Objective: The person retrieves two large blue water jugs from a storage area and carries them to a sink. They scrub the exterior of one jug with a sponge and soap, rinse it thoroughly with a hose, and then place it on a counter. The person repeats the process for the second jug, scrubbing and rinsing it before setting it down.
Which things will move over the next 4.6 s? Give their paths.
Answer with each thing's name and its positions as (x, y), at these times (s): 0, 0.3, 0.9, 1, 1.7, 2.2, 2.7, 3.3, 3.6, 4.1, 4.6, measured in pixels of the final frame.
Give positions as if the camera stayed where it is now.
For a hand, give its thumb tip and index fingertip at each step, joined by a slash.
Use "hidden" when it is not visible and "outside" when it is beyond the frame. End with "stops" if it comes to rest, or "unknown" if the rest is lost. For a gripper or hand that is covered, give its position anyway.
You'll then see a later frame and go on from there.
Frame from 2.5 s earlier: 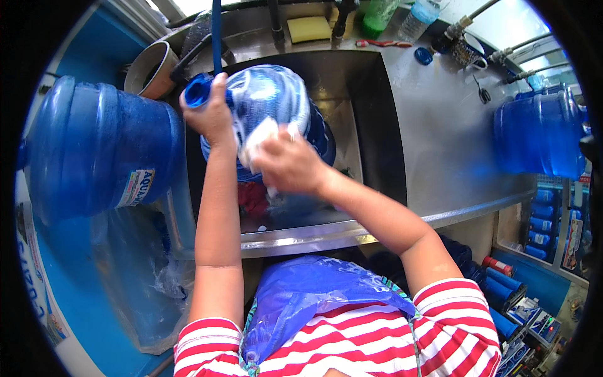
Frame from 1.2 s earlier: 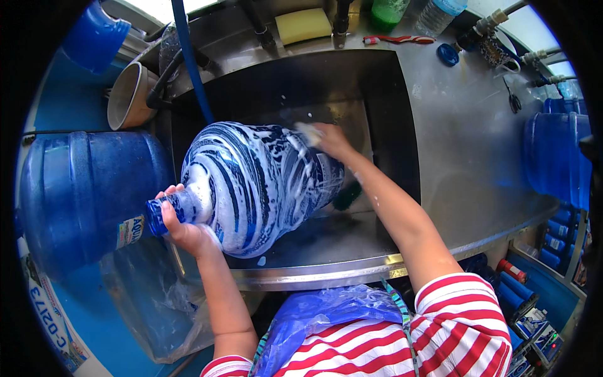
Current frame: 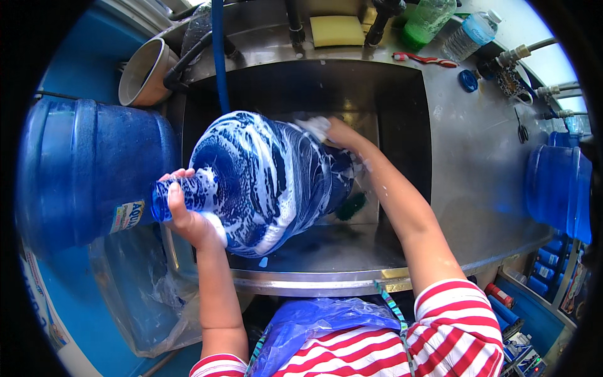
large blue water jug: (264, 182) (271, 184) (263, 176) (269, 179) (259, 199) (281, 208) (277, 217) (271, 223) (268, 228) (265, 184) (322, 165)
pale yellow sponge: (314, 128) (323, 126) (285, 105) (262, 92) (377, 84) (457, 95) (454, 98) (450, 102) stops
left hand: (177, 187)/(169, 171) (210, 214)/(201, 175) (179, 179)/(176, 162) (238, 204)/(217, 167) (215, 240)/(200, 202) (272, 206)/(249, 185) (300, 200)/(272, 182) (302, 228)/(277, 205) (318, 248)/(299, 223) (247, 134)/(225, 132) (365, 105)/(338, 75)
right hand: (304, 128)/(301, 126) (308, 125)/(302, 118) (279, 114)/(272, 115) (266, 108)/(261, 109) (334, 142)/(326, 151) (441, 91)/(454, 88) unknown

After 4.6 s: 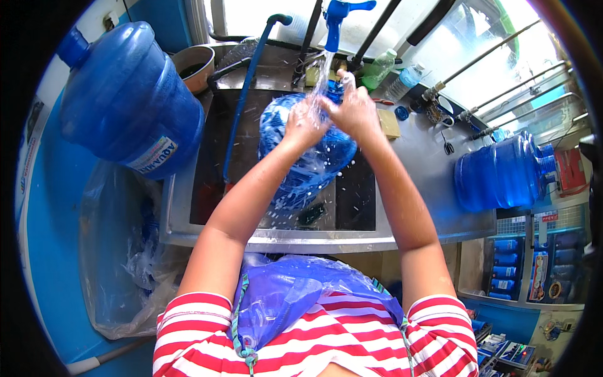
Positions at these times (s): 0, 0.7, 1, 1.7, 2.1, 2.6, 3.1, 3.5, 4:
large blue water jug: (306, 151) (293, 158) (284, 153) (308, 159) (282, 148) (280, 140) (311, 159) (299, 148) (314, 137)
left hand: (334, 118)/(320, 101) (323, 122)/(322, 97) (302, 86)/(285, 79) (319, 165)/(322, 124) (302, 121)/(298, 100) (303, 91)/(279, 77) (323, 155)/(330, 127) (243, 117)/(231, 112) (251, 126)/(242, 126)
right hand: (322, 101)/(341, 82) (308, 144)/(319, 123) (292, 164)/(292, 137) (340, 157)/(324, 128) (286, 147)/(298, 114) (287, 163)/(288, 133) (351, 155)/(340, 121) (316, 123)/(342, 110) (296, 194)/(280, 188)

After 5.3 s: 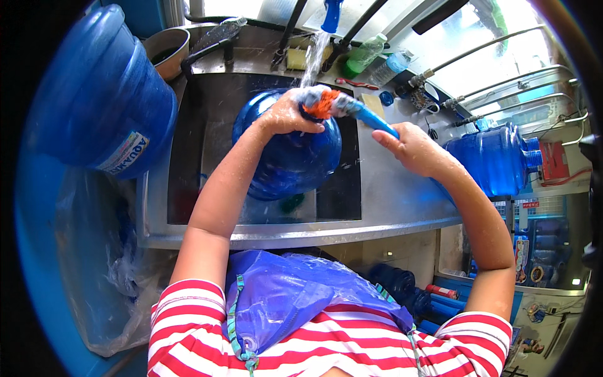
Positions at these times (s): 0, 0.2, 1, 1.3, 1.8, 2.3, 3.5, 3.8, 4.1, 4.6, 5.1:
large blue water jug: (287, 146) (290, 147) (289, 149) (280, 144) (283, 145) (287, 145) (283, 147) (281, 141) (263, 146) (276, 142) (267, 148)
long blue-handled bottle brush: (382, 125) (377, 120) (398, 103) (284, 88) (311, 72) (303, 91) (287, 99) (290, 93) (293, 89) (295, 90) (249, 97)
left hand: (325, 129)/(329, 103) (338, 120)/(328, 100) (340, 127)/(333, 102) (323, 103)/(306, 83) (331, 106)/(319, 80) (324, 121)/(321, 99) (329, 136)/(327, 102) (329, 117)/(325, 92) (342, 119)/(299, 89) (334, 114)/(322, 87) (308, 126)/(304, 100)
right hand: (370, 133)/(396, 151) (371, 133)/(406, 146) (352, 120)/(351, 118) (317, 121)/(311, 111) (311, 39)/(312, 60) (295, 35)/(310, 64) (305, 54)/(325, 84) (324, 32)/(334, 66) (314, 29)/(321, 61) (330, 34)/(330, 62) (259, 44)/(279, 69)

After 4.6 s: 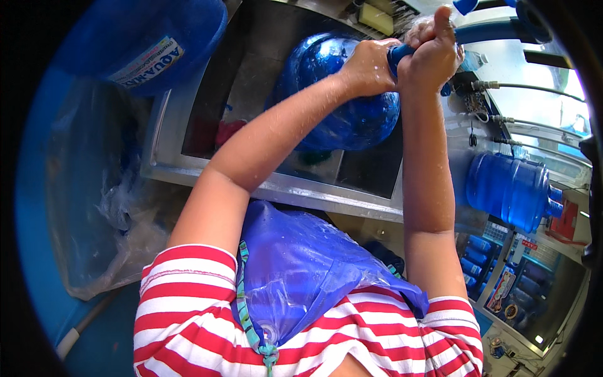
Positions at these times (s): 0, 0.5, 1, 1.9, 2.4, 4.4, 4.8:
large blue water jug: (337, 92) (327, 95) (331, 97) (325, 99) (331, 97) (328, 111) (324, 95)
long blue-handled bottle brush: (415, 49) (380, 32) (391, 40) (459, 73) (449, 67) (426, 72) (439, 64)
left hand: (409, 87)/(405, 55) (381, 88)/(381, 60) (388, 91)/(388, 59) (415, 89)/(414, 59) (416, 91)/(415, 69) (409, 111)/(421, 96) (415, 82)/(412, 53)
right hand: (443, 11)/(432, 36) outside/(384, 17) outside/(395, 17) unknown

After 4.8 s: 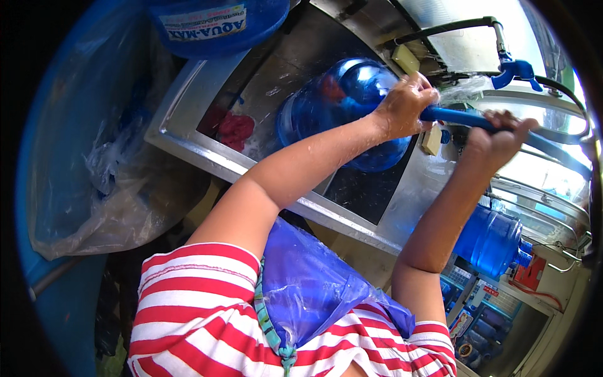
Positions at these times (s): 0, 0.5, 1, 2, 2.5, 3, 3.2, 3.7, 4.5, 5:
large blue water jug: (347, 115) (348, 118) (340, 114) (355, 124) (357, 118) (354, 116) (358, 118) (352, 120) (346, 124) (355, 121)
long blue-handled bottle brush: (457, 117) (457, 113) (456, 119) (458, 119) (455, 119) (456, 125) (457, 119) (455, 125) (440, 118) (428, 95)
left hand: (429, 125)/(436, 101) (424, 133)/(443, 107) (433, 127)/(440, 101) (419, 139)/(424, 116) (417, 133)/(427, 116) (426, 136)/(430, 95) (425, 139)/(434, 117) (426, 130)/(434, 98) (411, 150)/(425, 124) (400, 136)/(411, 114)
right hand: (542, 127)/(517, 125) (480, 104)/(462, 119) (528, 127)/(501, 130) (530, 123)/(497, 121) (526, 140)/(488, 131) (524, 140)/(497, 134) (519, 135)/(485, 128) (496, 121)/(474, 121) (484, 103)/(459, 114) (430, 64)/(424, 94)

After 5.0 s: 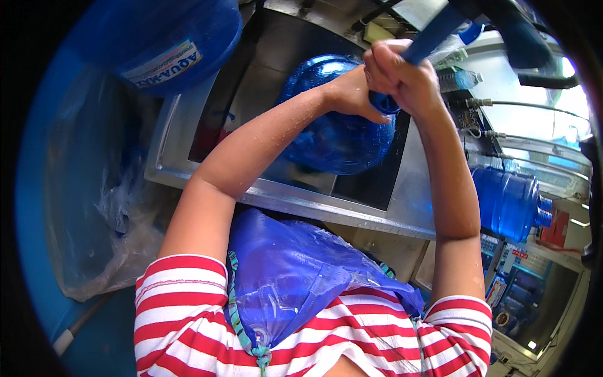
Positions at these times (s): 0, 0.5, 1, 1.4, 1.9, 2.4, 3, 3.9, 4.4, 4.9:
long blue-handled bottle brush: (396, 74) (404, 70) (413, 84) (416, 91) (417, 90) (414, 93) (402, 80) (418, 88) (417, 94) (414, 87)
left hand: (385, 121)/(393, 95) (392, 112)/(396, 87) (397, 118)/(400, 92) (395, 124)/(399, 97) (390, 118)/(399, 89) (387, 124)/(397, 97) (379, 125)/(390, 95) (411, 115)/(410, 86) (408, 122)/(411, 86) (412, 124)/(417, 93)
right hand: (387, 40)/(392, 73) (394, 30)/(398, 63) (437, 31)/(434, 63) (434, 39)/(432, 71) (432, 56)/(421, 81) (395, 61)/(392, 84) (366, 61)/(384, 83) (445, 55)/(441, 80) (448, 62)/(437, 83) (450, 53)/(437, 79)

